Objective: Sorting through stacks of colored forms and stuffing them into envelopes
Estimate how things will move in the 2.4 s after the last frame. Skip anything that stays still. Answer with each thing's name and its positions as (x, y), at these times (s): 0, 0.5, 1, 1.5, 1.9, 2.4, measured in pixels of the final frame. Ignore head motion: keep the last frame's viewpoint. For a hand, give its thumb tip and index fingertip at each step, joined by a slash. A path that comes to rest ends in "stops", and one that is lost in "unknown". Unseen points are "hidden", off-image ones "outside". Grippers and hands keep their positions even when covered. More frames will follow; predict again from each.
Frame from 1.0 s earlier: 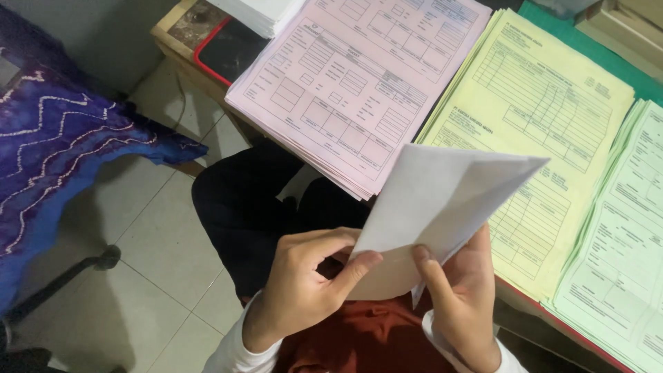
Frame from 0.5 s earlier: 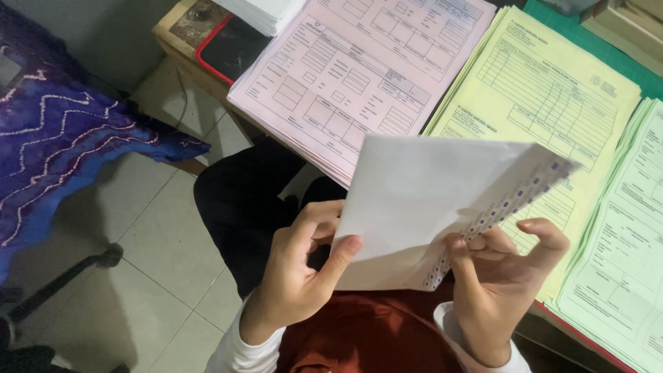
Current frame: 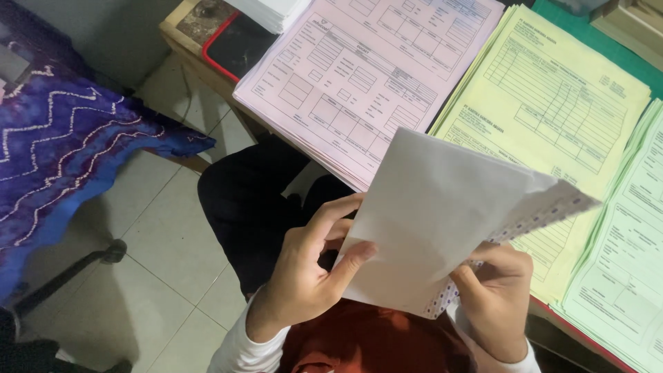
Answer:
white envelope: (448, 218) (442, 217) (407, 207) (412, 204) (414, 210) (415, 215)
folded green form: hidden hidden (467, 231) (477, 215) (469, 229) (470, 240)
left hand: (373, 250)/(367, 200) (373, 246)/(368, 195) (343, 227)/(358, 220) (347, 229)/(356, 216) (347, 227)/(358, 209) (352, 229)/(358, 198)
right hand: (447, 253)/(442, 263) (442, 261)/(435, 259) (468, 249)/(476, 269) (477, 236)/(477, 253) (462, 238)/(472, 250) (475, 237)/(484, 260)

